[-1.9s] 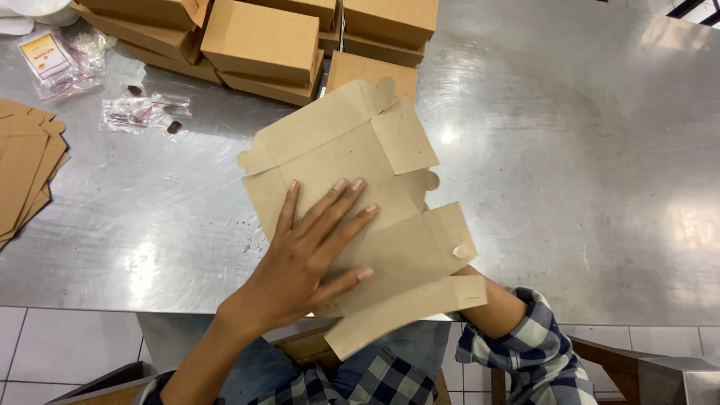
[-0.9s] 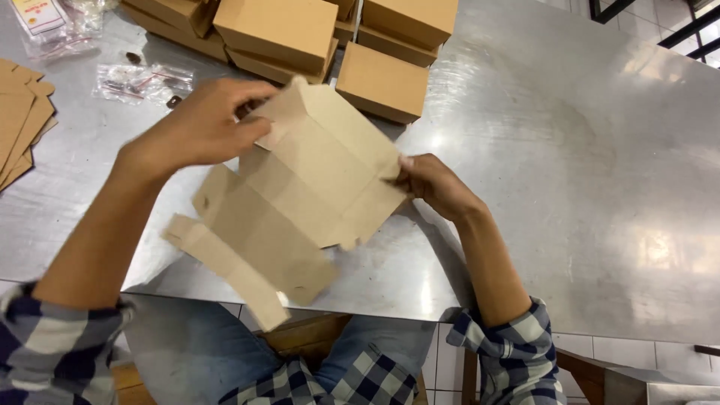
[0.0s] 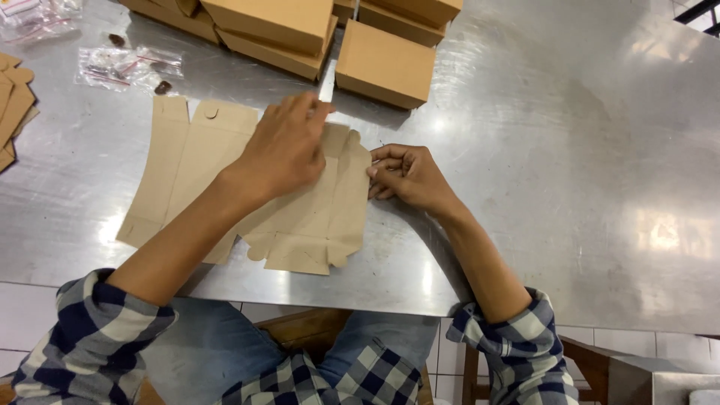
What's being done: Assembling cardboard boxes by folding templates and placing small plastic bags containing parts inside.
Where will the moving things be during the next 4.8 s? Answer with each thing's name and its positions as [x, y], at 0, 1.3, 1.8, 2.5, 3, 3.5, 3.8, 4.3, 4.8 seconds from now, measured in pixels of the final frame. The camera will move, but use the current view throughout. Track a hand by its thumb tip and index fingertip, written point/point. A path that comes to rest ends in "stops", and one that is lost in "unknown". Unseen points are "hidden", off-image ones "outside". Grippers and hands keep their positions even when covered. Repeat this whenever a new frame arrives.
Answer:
left hand: [310, 150]/[328, 113] [332, 239]/[351, 141] stops
right hand: [371, 174]/[361, 162] [348, 211]/[364, 122] [337, 203]/[363, 121] [353, 159]/[365, 122] [338, 229]/[365, 118] [356, 158]/[364, 143] [357, 152]/[371, 149] [345, 192]/[372, 152] [338, 232]/[366, 163]

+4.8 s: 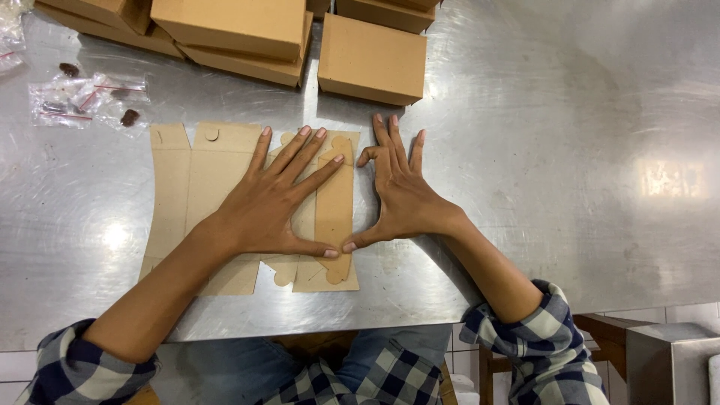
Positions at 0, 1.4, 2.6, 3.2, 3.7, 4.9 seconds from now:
flat die-cut cardboard box template: [255, 209] [259, 220] [281, 213] [277, 209] [269, 209] [262, 203]
left hand: [335, 260]/[342, 156] [338, 231]/[326, 142] [333, 230]/[334, 170] [346, 228]/[342, 156] [348, 238]/[344, 152] [342, 244]/[344, 158]
right hand: [342, 253]/[363, 173] [349, 240]/[349, 195] [380, 186]/[387, 203] [380, 161]/[368, 191] [355, 216]/[349, 162] [343, 197]/[356, 133]

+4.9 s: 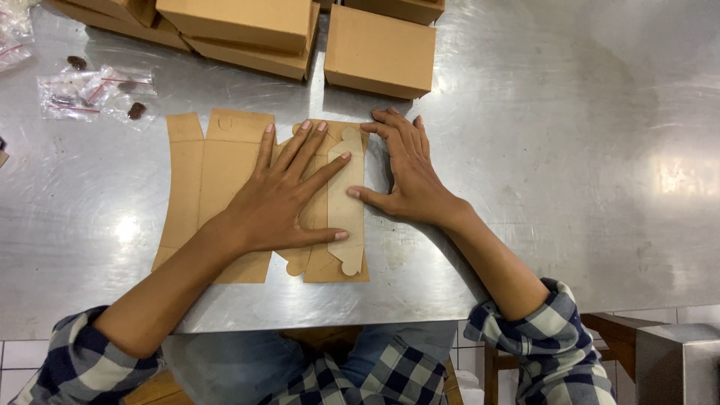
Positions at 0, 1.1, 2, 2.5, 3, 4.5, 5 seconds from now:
left hand: [347, 239]/[350, 153] [348, 235]/[352, 153] [347, 236]/[350, 153] [346, 236]/[350, 154] [347, 237]/[351, 153] [347, 253]/[345, 148] [345, 254]/[344, 149]
right hand: [349, 192]/[362, 127] [359, 169]/[369, 122] [352, 246]/[366, 123] [347, 219]/[365, 122] [363, 163]/[369, 122] [362, 163]/[374, 119] [354, 240]/[368, 119]

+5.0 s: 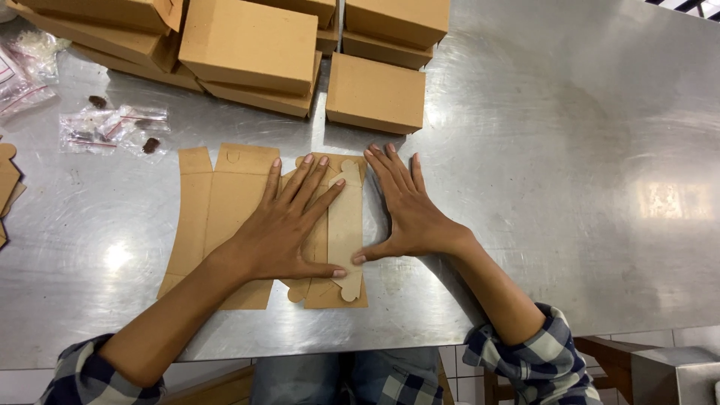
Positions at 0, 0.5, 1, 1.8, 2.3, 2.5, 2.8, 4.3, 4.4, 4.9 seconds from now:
flat die-cut cardboard box template: [270, 227] [269, 227] [269, 226] [274, 231] [299, 222] [287, 225] [279, 239] [261, 239] stops
left hand: [345, 279]/[344, 179] [347, 279]/[335, 170] [347, 278]/[333, 170] [355, 277]/[319, 152] [356, 320]/[355, 226] [343, 330]/[354, 284] [216, 238]/[212, 194] [360, 250]/[355, 229] [364, 263]/[355, 239] [368, 259]/[361, 237]
right hand: [353, 265]/[366, 152] [354, 271]/[363, 155] [349, 221]/[365, 155] [344, 220]/[363, 164] [401, 206]/[400, 154] [425, 197]/[423, 198] [418, 228]/[406, 254] [386, 199]/[382, 184] [377, 204]/[376, 183] [357, 210]/[368, 174]

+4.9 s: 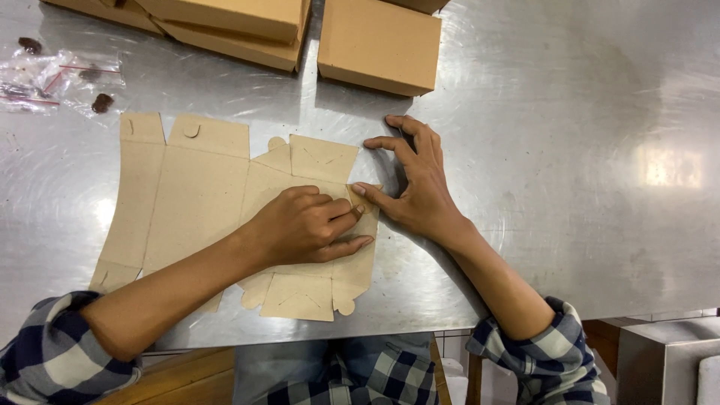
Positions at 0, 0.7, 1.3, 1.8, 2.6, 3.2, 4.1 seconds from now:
left hand: [365, 241]/[358, 215] [361, 233]/[353, 215] [362, 233]/[355, 215] [363, 232]/[354, 215] [361, 231]/[354, 215] [367, 223]/[355, 216] [361, 216]/[350, 215]
right hand: [354, 186]/[367, 145] [365, 185]/[372, 154] [374, 185]/[375, 159] [360, 187]/[373, 158] [373, 189]/[376, 159] [367, 191]/[373, 160] [376, 186]/[379, 161]

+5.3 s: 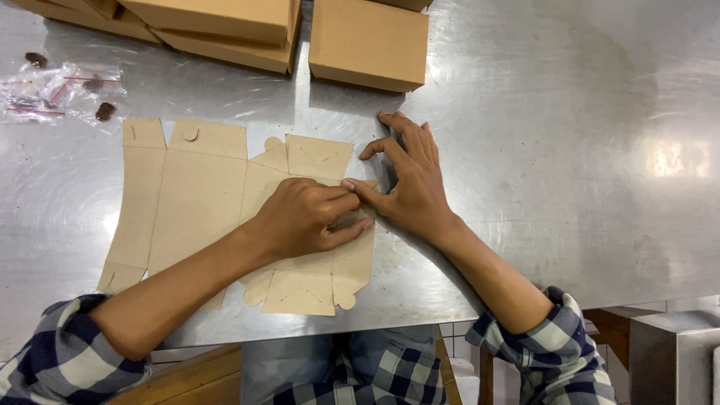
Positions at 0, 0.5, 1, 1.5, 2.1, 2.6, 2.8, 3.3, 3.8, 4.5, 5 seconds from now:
left hand: [362, 223]/[349, 213] [340, 323]/[356, 211] [352, 263]/[355, 214] [348, 254]/[337, 226] [352, 256]/[329, 226] [351, 255]/[327, 227] [352, 255]/[328, 227] [350, 255]/[326, 227] [353, 255]/[325, 227] [351, 236]/[332, 225] [348, 196]/[349, 198]
right hand: [347, 182]/[365, 158] [369, 176]/[369, 159] [358, 281]/[340, 159] [329, 271]/[339, 156] [347, 284]/[338, 161] [343, 278]/[351, 148] [344, 278]/[352, 149] [330, 270]/[347, 151] [342, 279]/[344, 155] [347, 284]/[343, 158] [325, 273]/[356, 153]

